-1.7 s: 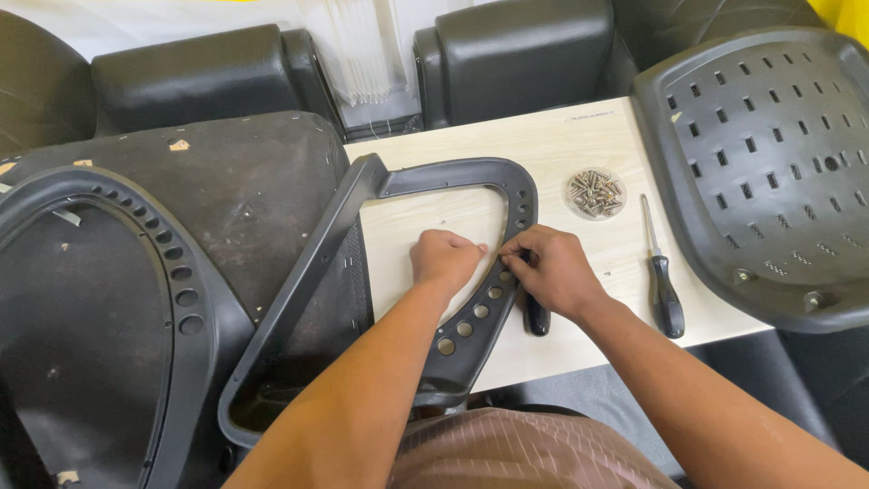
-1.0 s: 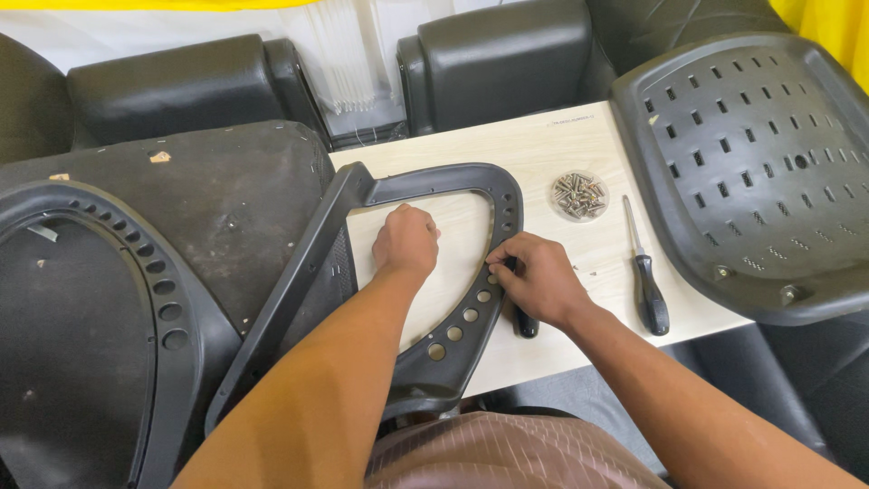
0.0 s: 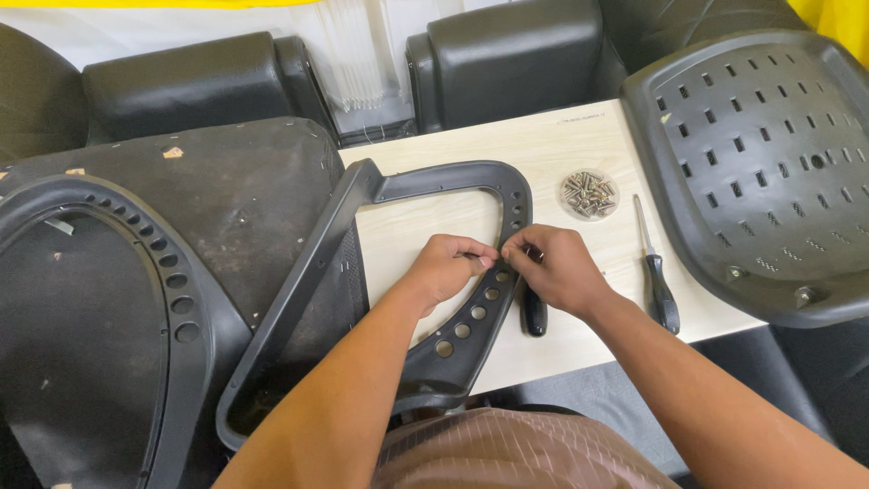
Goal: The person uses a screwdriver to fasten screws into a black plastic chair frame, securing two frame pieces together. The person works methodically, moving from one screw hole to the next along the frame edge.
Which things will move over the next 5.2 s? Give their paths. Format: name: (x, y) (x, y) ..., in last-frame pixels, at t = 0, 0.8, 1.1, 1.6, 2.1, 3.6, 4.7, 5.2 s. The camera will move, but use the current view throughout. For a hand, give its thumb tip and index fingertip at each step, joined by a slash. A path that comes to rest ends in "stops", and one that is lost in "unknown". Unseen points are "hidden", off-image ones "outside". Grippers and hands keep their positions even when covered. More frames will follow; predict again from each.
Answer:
black-handled screwdriver: (534, 299) (534, 299) (534, 299) (534, 299) (534, 299) (565, 225) (532, 225) (516, 215)
right hand: (508, 252)/(509, 252) (498, 262)/(504, 260) (499, 272)/(503, 272) (499, 274)/(493, 264) (554, 274)/(560, 257) (567, 233)/(579, 205) (528, 236)/(542, 203) (512, 219)/(532, 188)

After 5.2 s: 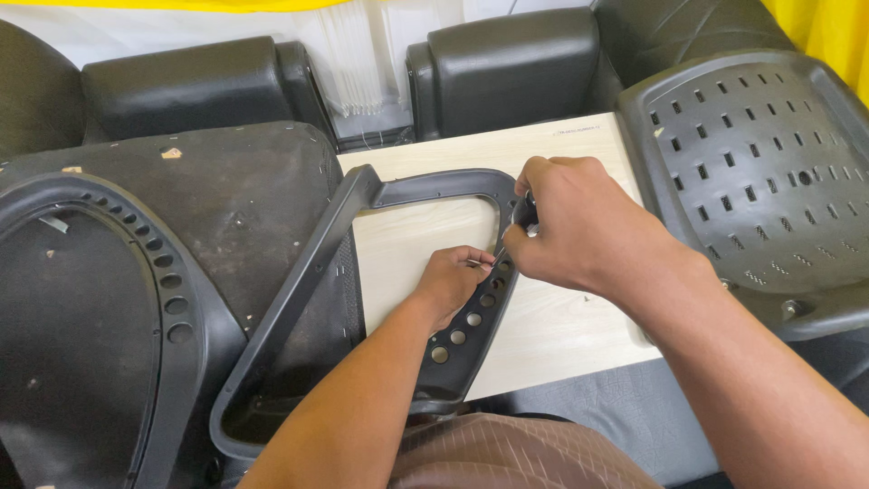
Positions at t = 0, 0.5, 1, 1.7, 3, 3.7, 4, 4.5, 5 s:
black-handled screwdriver: (519, 223) (521, 220) (516, 227) (499, 235) (486, 249) (489, 247) (486, 245) (490, 243) (503, 243)
right hand: (512, 226)/(531, 196) (512, 218)/(529, 178) (507, 204)/(538, 182) (507, 200)/(545, 189) (516, 216)/(528, 180) (504, 213)/(544, 199) (517, 220)/(545, 214) (512, 224)/(542, 219) (518, 227)/(538, 212)

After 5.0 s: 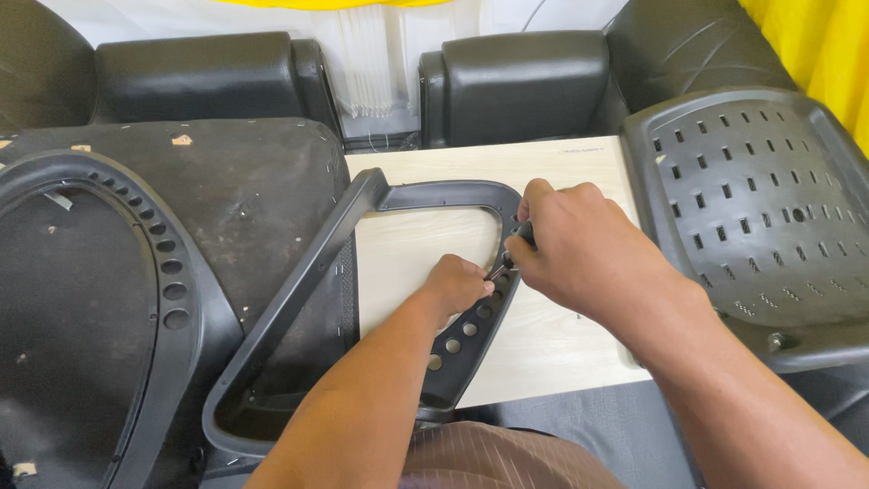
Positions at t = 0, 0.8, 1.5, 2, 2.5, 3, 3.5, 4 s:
black-handled screwdriver: (516, 247) (511, 248) (509, 250) (508, 249) (500, 265) (510, 259) (497, 263) (544, 222)
right hand: (523, 237)/(542, 225) (518, 235)/(532, 199) (521, 232)/(533, 212) (521, 239)/(529, 215) (499, 237)/(539, 241) (519, 259)/(508, 234) (500, 235)/(538, 252) (571, 216)/(580, 199)

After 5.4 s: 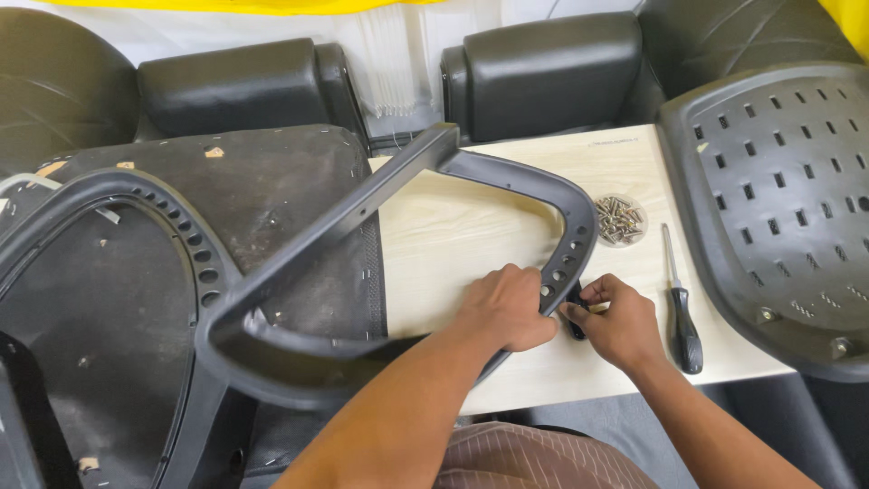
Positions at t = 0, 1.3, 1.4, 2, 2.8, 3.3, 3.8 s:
black plastic chair armrest frame: (333, 224) (326, 181) (326, 180) (330, 183) (320, 180) stops
left hand: (537, 324)/(525, 307) (493, 360)/(472, 332) (493, 358)/(486, 321) (540, 315)/(527, 302) (530, 317)/(521, 301) (522, 311)/(518, 303) (545, 314)/(534, 305)
right hand: (566, 309)/(588, 302) (562, 278)/(576, 260) (549, 279)/(564, 260) (553, 295)/(570, 271) (555, 310)/(564, 288) (552, 310)/(562, 288) (573, 308)/(572, 297)

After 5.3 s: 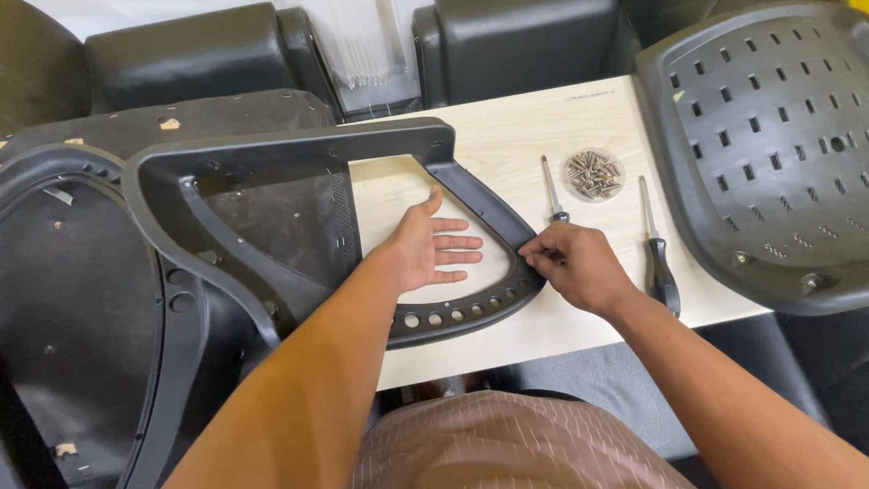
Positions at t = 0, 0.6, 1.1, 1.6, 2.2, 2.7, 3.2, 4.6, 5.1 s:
black plastic chair armrest frame: (296, 147) (318, 152) (319, 150) (319, 148) (319, 146) (320, 151) stops
black-handled screwdriver: (559, 217) (559, 217) (559, 217) (559, 217) (559, 217) (572, 208) (618, 209) (565, 227) (537, 211)
small metal screw: (520, 254) (532, 259) hidden hidden (530, 268) (530, 269) hidden (531, 269) (525, 268)
left hand: (433, 189)/(465, 226) (539, 282)/(524, 279) (537, 284)/(531, 275) (540, 285)/(525, 277) (538, 281)/(518, 264) (538, 277)/(528, 265) (524, 269)/(529, 267) stops
right hand: (530, 261)/(528, 252) (541, 261)/(539, 254) (538, 263)/(530, 261) (540, 263)/(531, 258) (571, 240)/(578, 230) (584, 237)/(601, 218) (646, 207)/(642, 187) (575, 219)/(593, 193) (549, 218)/(561, 172)

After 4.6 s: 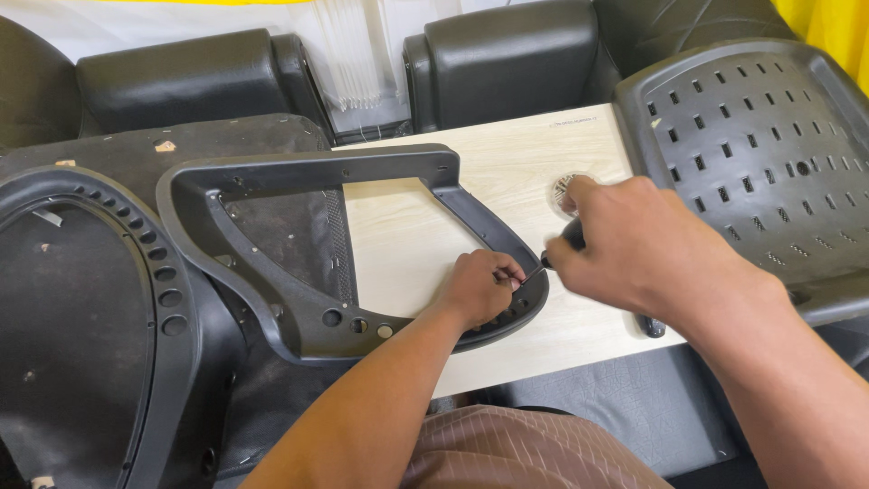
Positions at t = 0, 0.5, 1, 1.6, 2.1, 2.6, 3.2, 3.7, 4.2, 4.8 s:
black-handled screwdriver: (559, 247) (538, 235) (505, 254) (511, 256) (501, 258) (508, 268) (497, 269) (522, 258) (534, 266) (510, 268)
left hand: (511, 283)/(521, 280) (507, 281)/(520, 277) (512, 284)/(517, 280) (520, 297)/(510, 277) (522, 296)/(504, 264) (524, 296)/(496, 254) (523, 294)/(494, 259) (534, 302)/(516, 304) stops
right hand: (561, 236)/(577, 211) (537, 235)/(547, 191) (553, 239)/(569, 213) (557, 233)/(586, 234) (565, 247)/(583, 230) (557, 237)/(584, 235) (542, 235)/(581, 241) (557, 250)/(577, 218) (570, 250)/(575, 219) (558, 241)/(577, 212)

